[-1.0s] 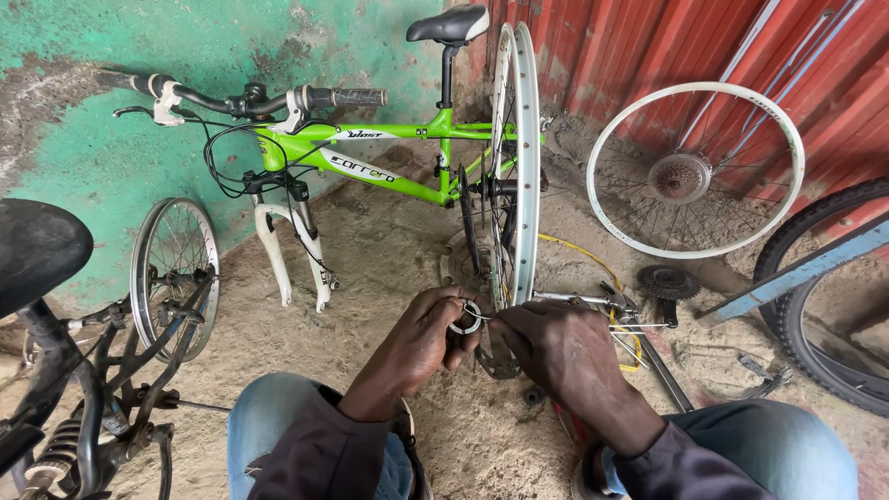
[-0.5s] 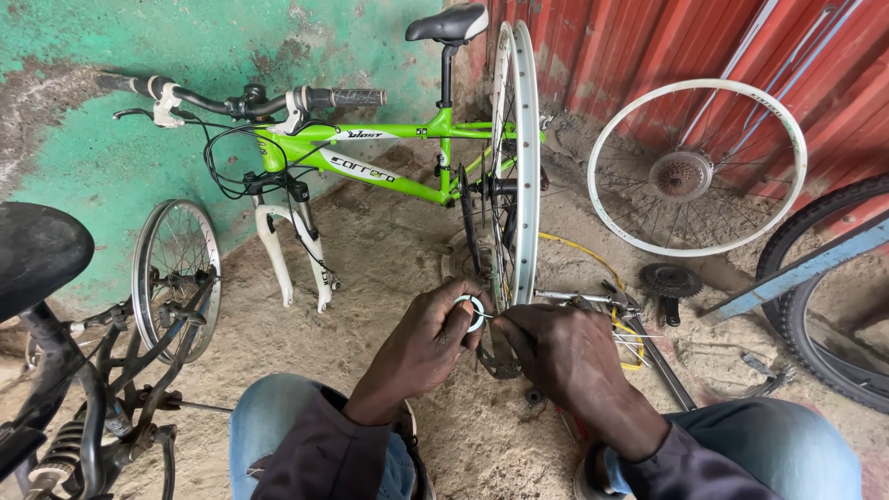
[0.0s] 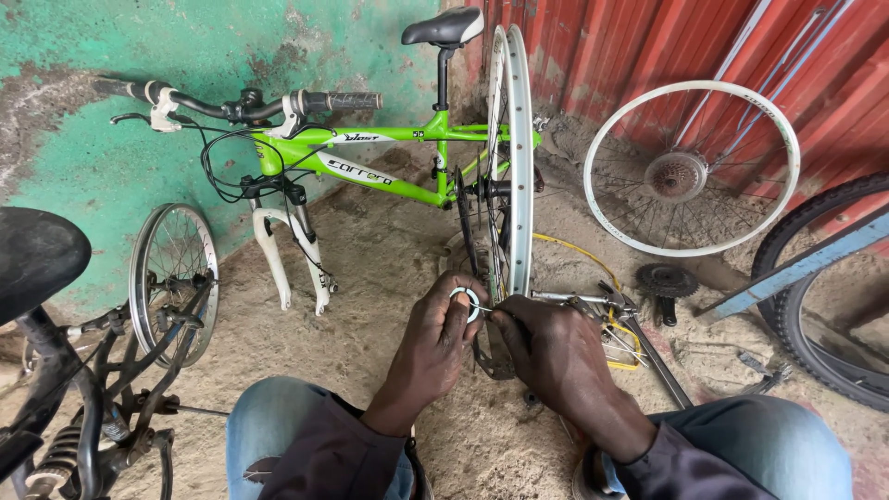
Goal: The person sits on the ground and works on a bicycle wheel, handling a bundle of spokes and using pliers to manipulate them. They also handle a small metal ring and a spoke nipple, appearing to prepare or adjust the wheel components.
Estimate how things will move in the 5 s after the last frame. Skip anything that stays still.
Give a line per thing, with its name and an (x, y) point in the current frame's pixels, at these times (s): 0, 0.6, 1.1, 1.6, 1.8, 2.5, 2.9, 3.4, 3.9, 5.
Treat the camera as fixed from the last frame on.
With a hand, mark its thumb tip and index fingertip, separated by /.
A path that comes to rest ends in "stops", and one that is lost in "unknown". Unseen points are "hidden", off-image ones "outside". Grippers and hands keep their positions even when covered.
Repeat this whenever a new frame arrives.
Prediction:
small metal ring (spoke key): (464, 304) (462, 301) (460, 300) (461, 300) (464, 301) (430, 288) (437, 304) (433, 307) (421, 307) (418, 299)
thin metal spoke: (489, 311) (485, 309) (479, 309) (475, 318) (475, 322) (480, 309) (475, 314) (479, 312) (482, 296) (467, 308)
left hand: (464, 296)/(486, 303) (461, 288)/(485, 295) (460, 288)/(472, 290) (458, 286)/(468, 290) (460, 287)/(470, 290) (428, 267)/(447, 282) (469, 289)/(466, 317) (466, 296)/(469, 316) (422, 270)/(431, 297) (392, 267)/(427, 292)
right hand: (503, 322)/(506, 335) (497, 319)/(503, 336) (489, 320)/(496, 326) (480, 332)/(480, 345) (480, 334)/(480, 346) (488, 324)/(488, 338) (481, 328)/(485, 344) (486, 324)/(495, 341) (513, 304)/(518, 311) (484, 318)/(496, 356)

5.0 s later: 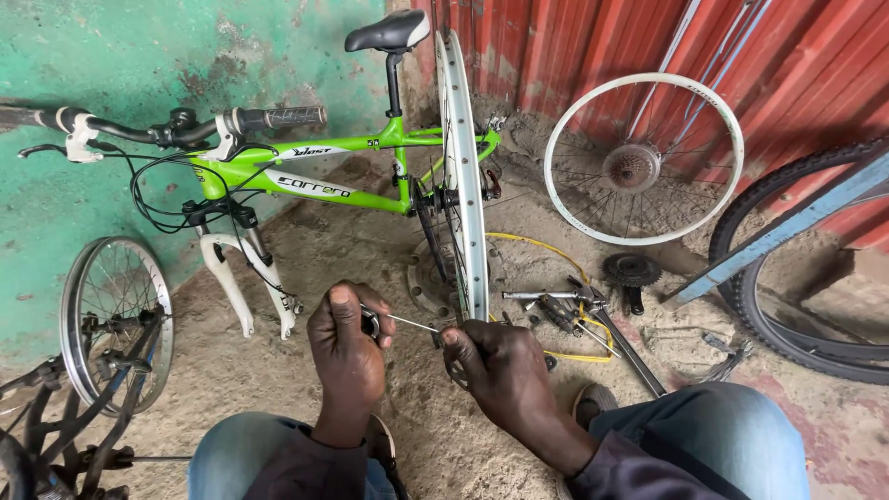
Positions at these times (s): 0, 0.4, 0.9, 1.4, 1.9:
small metal ring (spoke key): (369, 324) (368, 322) (369, 320) (297, 310) (275, 316)
thin metal spoke: (424, 326) (420, 331) (420, 330) (376, 329) (360, 341)
left hand: (338, 294)/(380, 315) (337, 289)/(373, 314) (346, 286)/(377, 313) (258, 280)/(306, 303) (236, 281)/(268, 300)
right hand: (443, 335)/(459, 373) (441, 343)/(458, 375) (440, 342)/(453, 371) (435, 362)/(448, 391) (454, 330)/(455, 359)

